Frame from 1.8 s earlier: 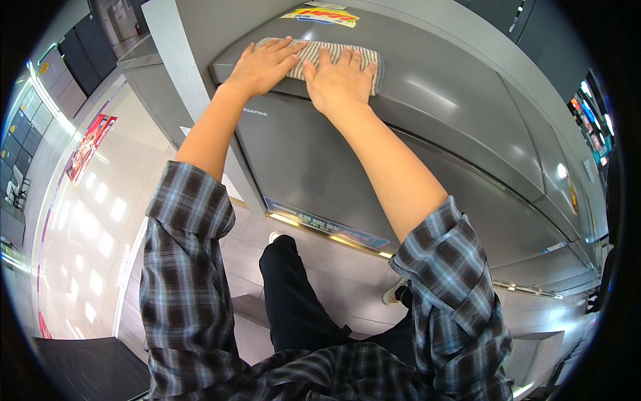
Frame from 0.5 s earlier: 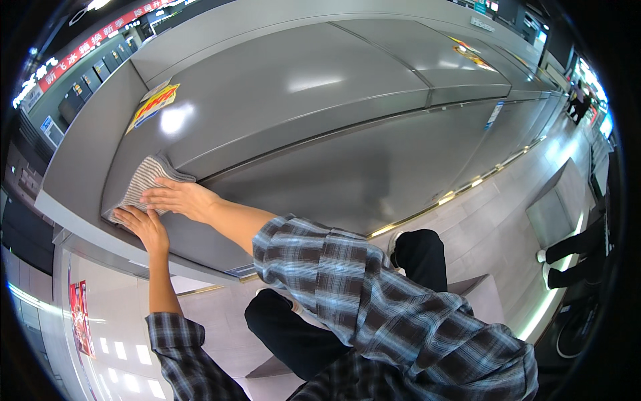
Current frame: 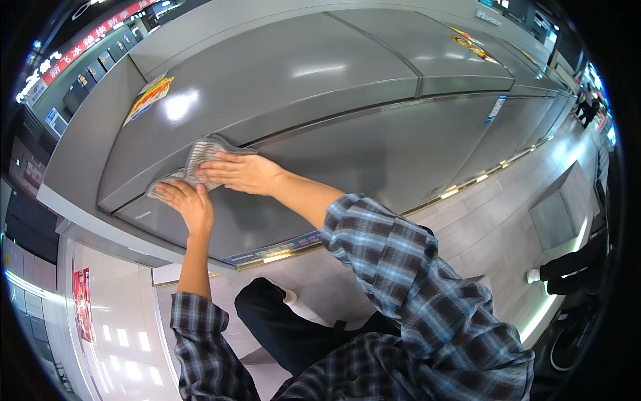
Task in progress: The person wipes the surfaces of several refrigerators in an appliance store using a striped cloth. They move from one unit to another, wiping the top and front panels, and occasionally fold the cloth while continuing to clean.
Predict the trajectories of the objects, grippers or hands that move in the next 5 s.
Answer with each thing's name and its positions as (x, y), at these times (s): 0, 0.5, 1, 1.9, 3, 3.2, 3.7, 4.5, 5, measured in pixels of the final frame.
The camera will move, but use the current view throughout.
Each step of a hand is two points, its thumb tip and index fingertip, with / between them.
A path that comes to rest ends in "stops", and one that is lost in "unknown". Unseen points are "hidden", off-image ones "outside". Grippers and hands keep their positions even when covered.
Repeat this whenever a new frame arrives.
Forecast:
striped cloth: (200, 166) (222, 164) (248, 159) (286, 149) (221, 180) (202, 187) (166, 205) (176, 214) (187, 216)
left hand: (199, 183)/(169, 177) (224, 177)/(196, 166) (245, 177)/(225, 157) (265, 176)/(262, 143) (202, 197)/(195, 175) (188, 204)/(178, 184) (161, 220)/(144, 206) (169, 212)/(150, 222) (191, 207)/(159, 213)
right hand: (228, 186)/(200, 177) (251, 176)/(227, 159) (273, 162)/(259, 144) (328, 141)/(329, 119) (256, 178)/(238, 157) (238, 186)/(217, 167) (197, 204)/(178, 189) (208, 219)/(185, 211) (225, 225)/(205, 210)

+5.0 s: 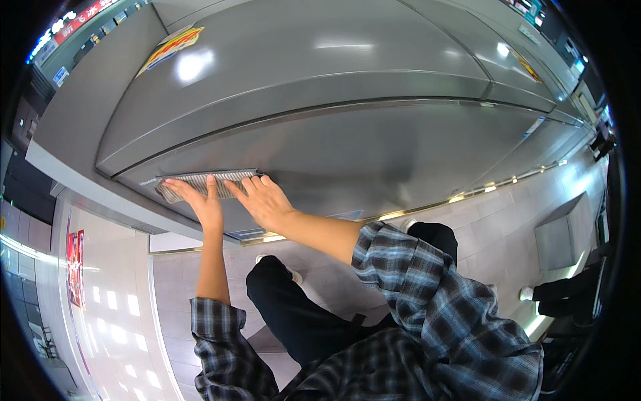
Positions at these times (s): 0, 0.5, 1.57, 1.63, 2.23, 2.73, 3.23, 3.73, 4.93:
striped cloth: (205, 185) (271, 153) (454, 124) (453, 126) (420, 154) (387, 170) (358, 192) (337, 209) (329, 235)
left hand: (211, 175)/(170, 178) (293, 161)/(248, 126) (464, 157)/(473, 130) (463, 162)/(470, 136) (428, 181)/(432, 158) (391, 189)/(396, 165) (380, 200)/(364, 184) (350, 219)/(338, 206) (314, 236)/(313, 232)
right hand: (252, 200)/(229, 180) (304, 190)/(304, 155) (423, 157)/(450, 144) (424, 159)/(452, 145) (412, 168)/(410, 167) (369, 185)/(361, 182) (347, 200)/(340, 201) (321, 231)/(316, 231) (337, 231)/(329, 231)

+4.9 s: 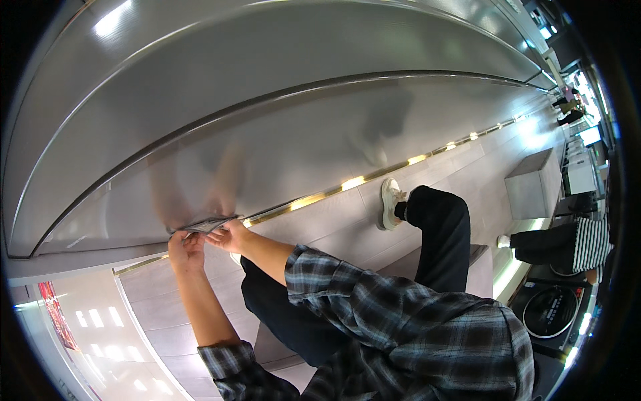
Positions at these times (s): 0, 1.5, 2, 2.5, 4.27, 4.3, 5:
striped cloth: (205, 226) (396, 159) (445, 137) (469, 94) (435, 26) (435, 25) outside
left hand: (183, 231)/(184, 226) (402, 168)/(388, 162) (445, 145)/(439, 141) (455, 116)/(446, 103) (447, 40)/(424, 17) (446, 39)/(423, 16) unknown
right hand: (218, 219)/(211, 219) (399, 158)/(391, 152) (451, 130)/(448, 131) (472, 96)/(481, 91) (455, 35)/(450, 22) (454, 33)/(449, 21) outside

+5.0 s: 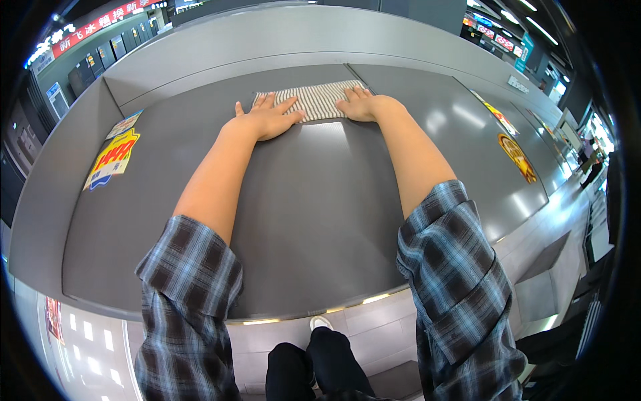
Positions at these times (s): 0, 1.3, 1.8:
striped cloth: (312, 101) (294, 127) (258, 141)
right hand: (338, 103)/(348, 91) (312, 128)/(325, 117) (273, 146)/(289, 126)

